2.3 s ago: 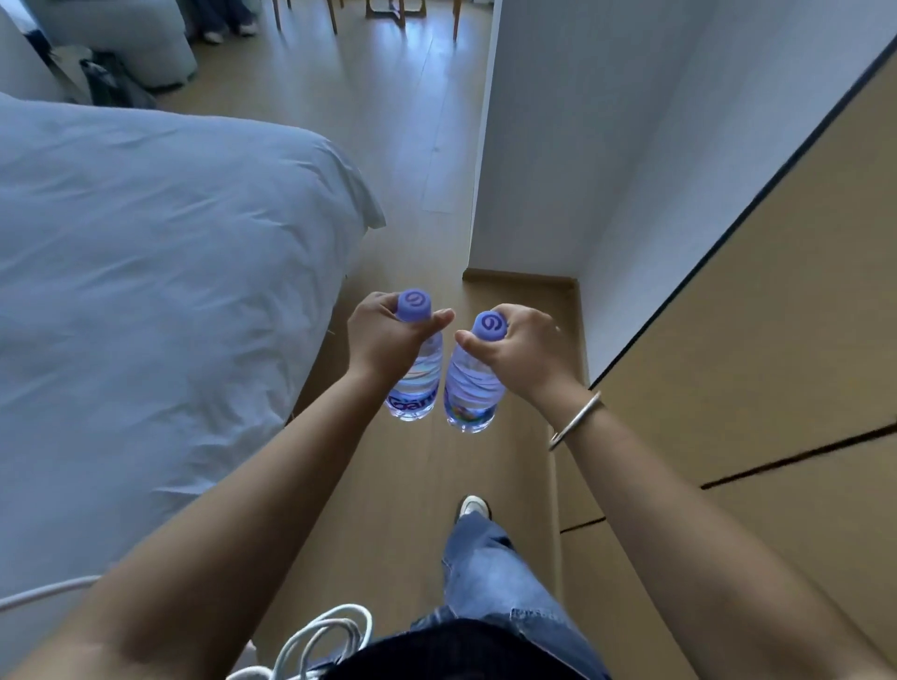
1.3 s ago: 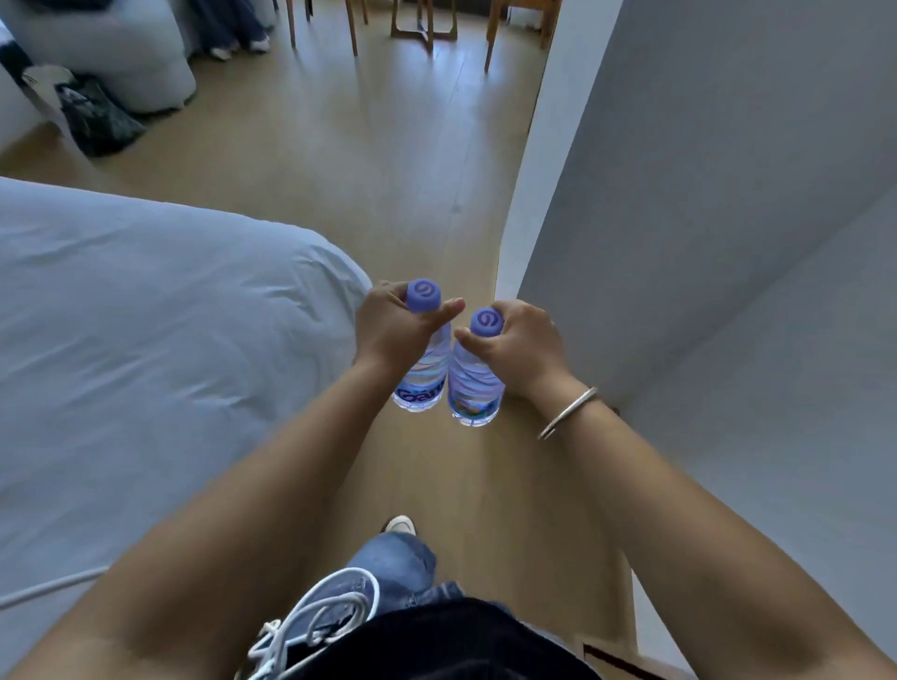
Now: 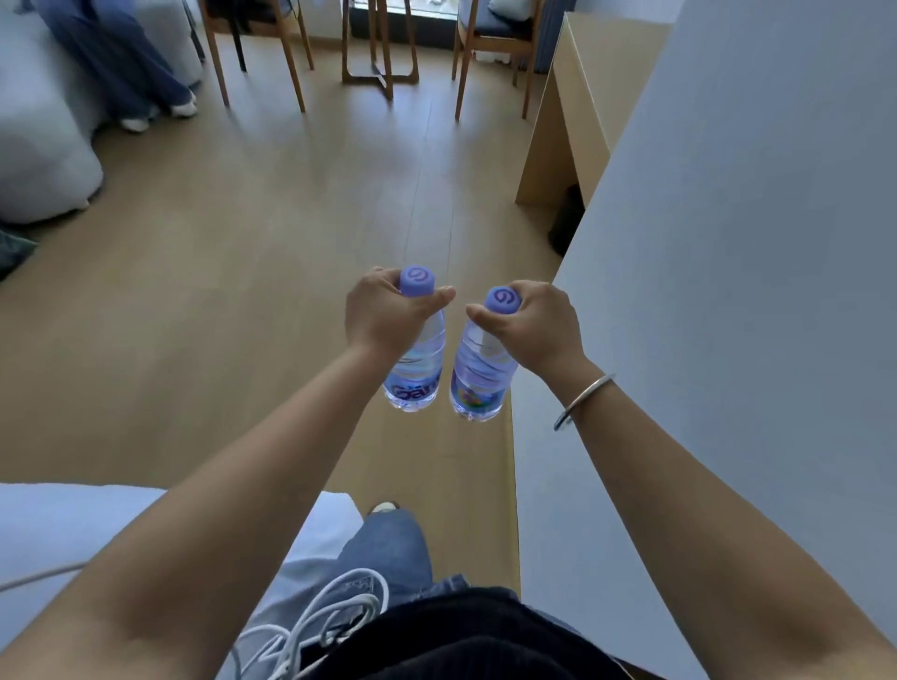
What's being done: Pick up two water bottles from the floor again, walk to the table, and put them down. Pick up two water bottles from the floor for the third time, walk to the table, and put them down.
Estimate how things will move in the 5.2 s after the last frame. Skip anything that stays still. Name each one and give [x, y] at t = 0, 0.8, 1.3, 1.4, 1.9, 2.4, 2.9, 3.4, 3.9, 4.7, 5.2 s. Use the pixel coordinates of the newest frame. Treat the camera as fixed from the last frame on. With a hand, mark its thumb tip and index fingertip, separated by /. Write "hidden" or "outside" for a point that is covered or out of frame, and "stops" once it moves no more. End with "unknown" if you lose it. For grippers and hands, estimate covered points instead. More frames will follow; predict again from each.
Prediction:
clear water bottle with blue cap: [415, 351] [468, 108] [519, 61] [538, 42] [616, 15] [673, 4] [706, 17] [705, 24] [702, 17] hidden hidden
clear water bottle with blue cap: [486, 360] [504, 130] [547, 78] [563, 61] [638, 34] [688, 26] [720, 28] [718, 37] [717, 31] hidden hidden
left hand: [454, 284]/[430, 305] [504, 72]/[480, 84] [555, 29]/[535, 44] [572, 9]/[553, 24] outside outside [740, 1]/[719, 3] [737, 7]/[728, 8] [694, 30]/[691, 18] [522, 141]/[548, 154] [511, 214]/[504, 238]
right hand: [467, 302]/[511, 325] [501, 86]/[523, 96] [551, 39]/[569, 47] [568, 24]/[586, 28] outside/[663, 4] outside/[711, 2] outside/[745, 4] [736, 11]/[753, 13] [677, 30]/[703, 29] [509, 114]/[513, 135] [486, 194]/[477, 212]

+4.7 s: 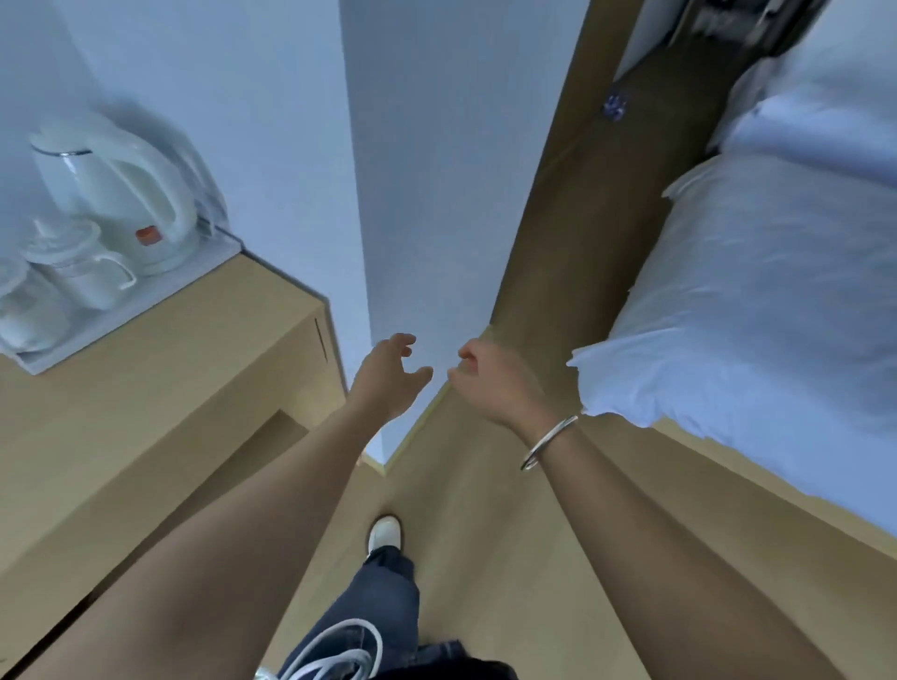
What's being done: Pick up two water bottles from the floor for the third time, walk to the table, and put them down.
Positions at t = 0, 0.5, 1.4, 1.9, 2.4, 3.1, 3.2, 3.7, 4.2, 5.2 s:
left hand: [429, 362]/[411, 332] [546, 247]/[548, 254] [600, 196]/[595, 199] [644, 142]/[637, 147] [654, 121]/[646, 129] [670, 93]/[662, 98] [677, 90]/[671, 95] [703, 68]/[696, 73] [703, 44]/[699, 48] [701, 23]/[702, 23]
right hand: [450, 363]/[458, 345] [561, 265]/[568, 269] [614, 209]/[617, 218] [663, 160]/[665, 167] [667, 138]/[665, 146] [690, 94]/[687, 101] [698, 90]/[696, 97] [725, 70]/[723, 76] [725, 49]/[723, 55] [721, 27]/[719, 32]

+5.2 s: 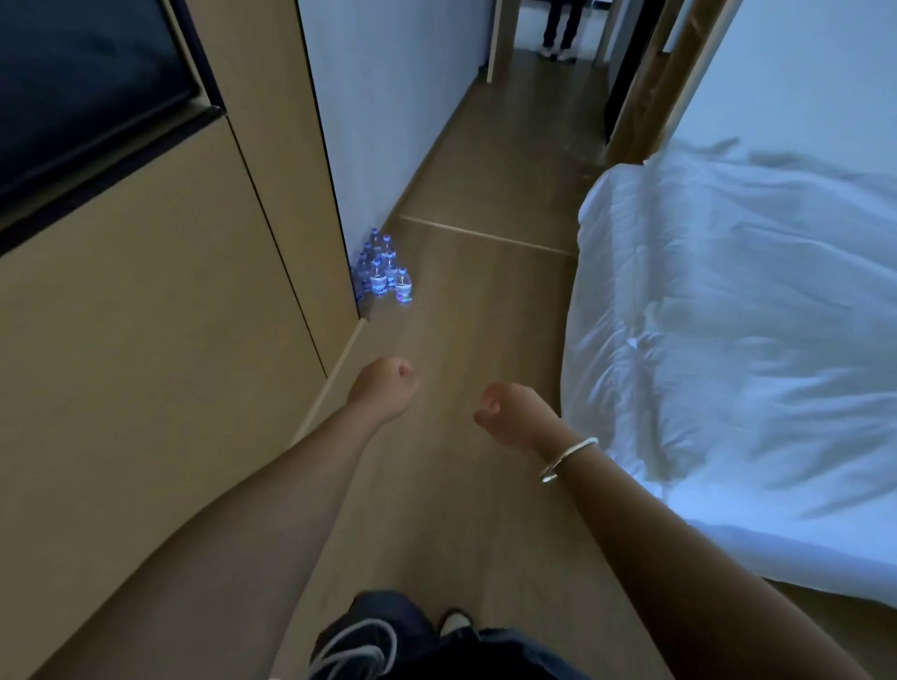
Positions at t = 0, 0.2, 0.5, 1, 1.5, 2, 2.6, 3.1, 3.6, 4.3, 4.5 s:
clear water bottle with blue cap: [404, 286] [404, 286] [404, 286] [404, 286] [404, 286] [404, 286] [404, 286] [404, 286] [403, 284] [399, 241] [404, 223]
clear water bottle with blue cap: [392, 275] [392, 275] [392, 275] [392, 275] [392, 275] [392, 275] [392, 275] [392, 275] [391, 273] [406, 230] [406, 210]
left hand: [410, 375]/[411, 380] [409, 326]/[409, 333] [398, 248]/[397, 252] [413, 200]/[409, 201] [435, 175]/[435, 178] [410, 180]/[408, 183] [399, 221]/[393, 228] [411, 275]/[389, 287] [408, 274]/[394, 281] [403, 227]/[391, 238] [406, 207]/[394, 220]
right hand: [477, 411]/[481, 407] [466, 347]/[470, 344] [446, 259]/[451, 261] [447, 203]/[451, 208] [460, 158]/[462, 164] [428, 149]/[432, 156] [407, 207]/[409, 213] [396, 258]/[387, 251] [388, 267]/[384, 264] [406, 220]/[395, 222] [411, 196]/[395, 200]

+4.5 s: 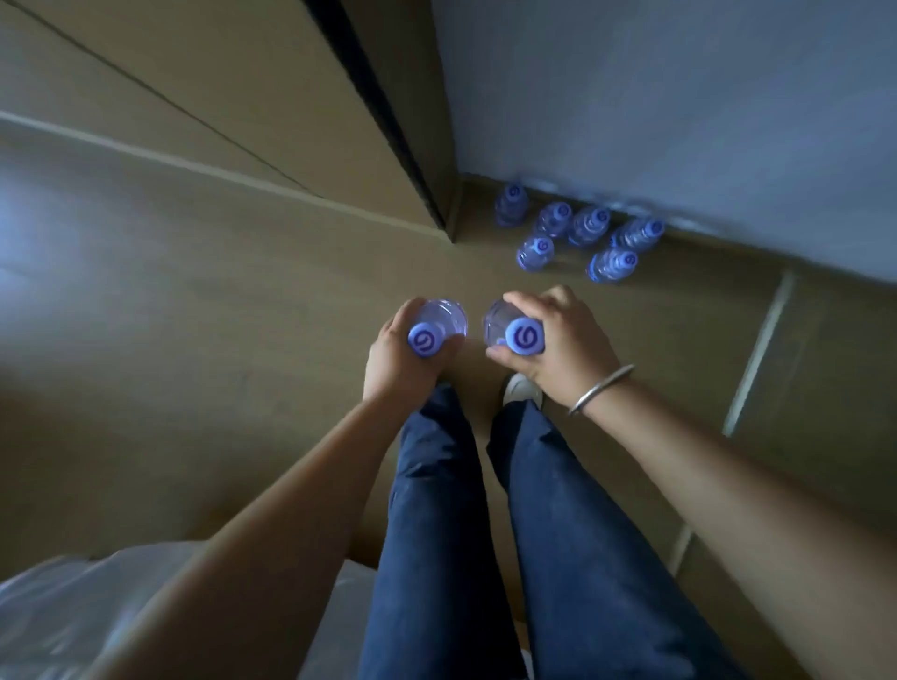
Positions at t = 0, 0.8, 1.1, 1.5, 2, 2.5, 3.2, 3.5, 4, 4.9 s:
clear water bottle with blue cap: [437, 328] outside outside outside outside outside outside outside outside outside
clear water bottle with blue cap: [512, 329] outside outside outside outside outside outside outside outside outside
left hand: [462, 335]/[432, 302] outside outside outside outside outside outside outside outside outside
right hand: [486, 354]/[505, 299] outside outside outside outside outside outside outside outside outside

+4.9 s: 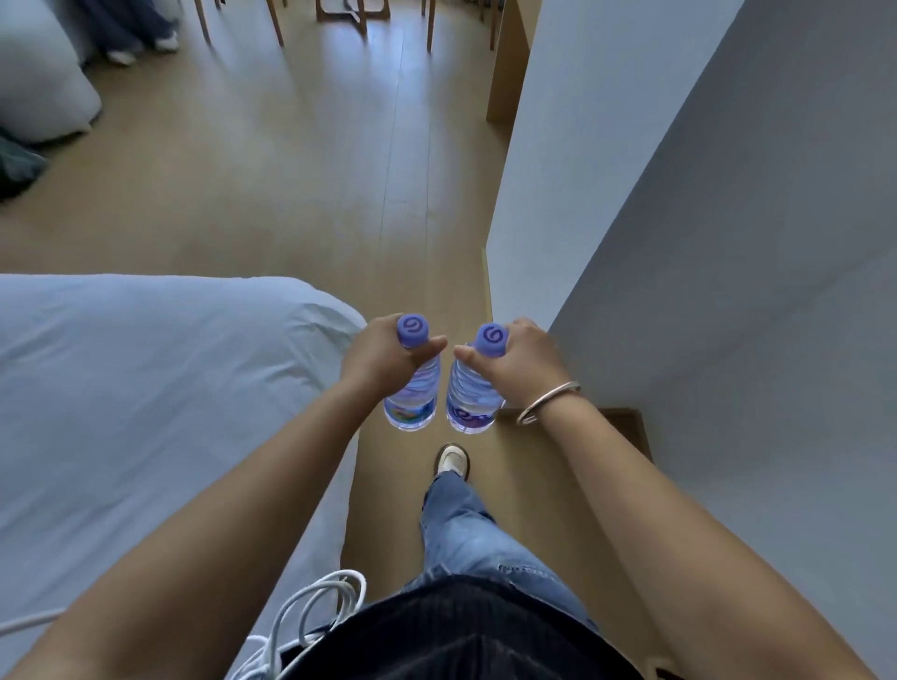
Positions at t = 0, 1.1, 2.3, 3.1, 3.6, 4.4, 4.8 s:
clear water bottle with blue cap: [412, 379] [416, 56] outside outside outside outside outside
clear water bottle with blue cap: [478, 381] [449, 75] outside outside outside stops
left hand: [443, 333]/[413, 351] [436, 36]/[419, 50] outside outside outside outside outside
right hand: [454, 343]/[493, 358] [435, 31]/[451, 52] outside outside outside outside outside

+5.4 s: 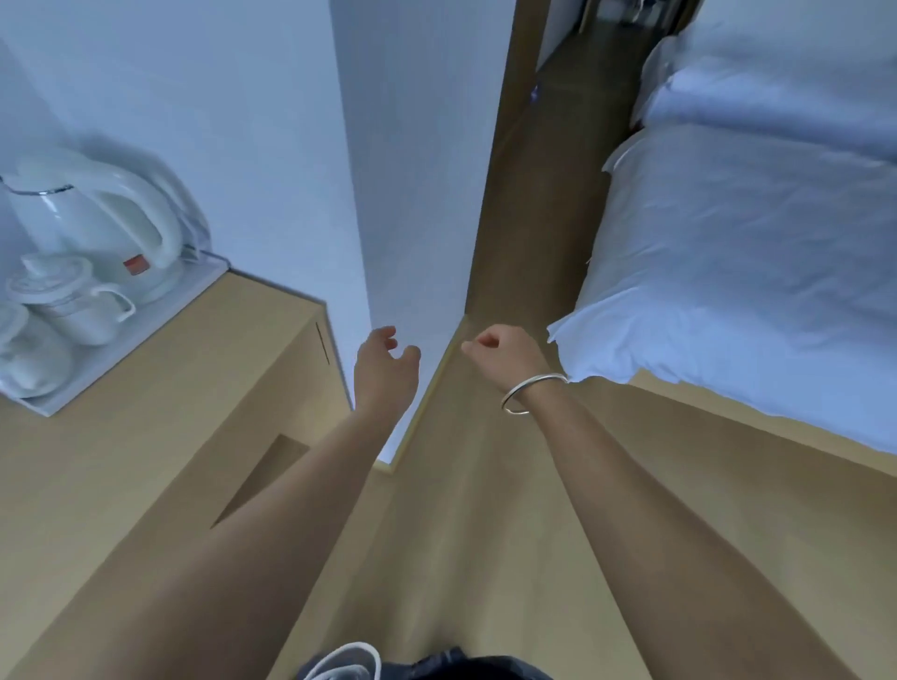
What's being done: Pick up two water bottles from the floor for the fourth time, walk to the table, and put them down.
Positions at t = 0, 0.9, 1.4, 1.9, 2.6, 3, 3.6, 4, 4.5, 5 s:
left hand: [406, 342]/[388, 321] [551, 193]/[549, 185] [580, 158]/[580, 158] [602, 122]/[598, 126] [576, 75]/[575, 78] [577, 59]/[575, 62] [597, 35]/[594, 39] [591, 25]/[590, 26] [587, 13]/[585, 14] [599, 4]/[598, 5]
right hand: [466, 341]/[469, 347] [579, 209]/[580, 220] [602, 171]/[603, 181] [621, 134]/[624, 142] [599, 88]/[601, 94] [598, 74]/[600, 78] [610, 48]/[611, 51] [605, 34]/[607, 38] [602, 23]/[603, 27] [615, 13]/[615, 18]

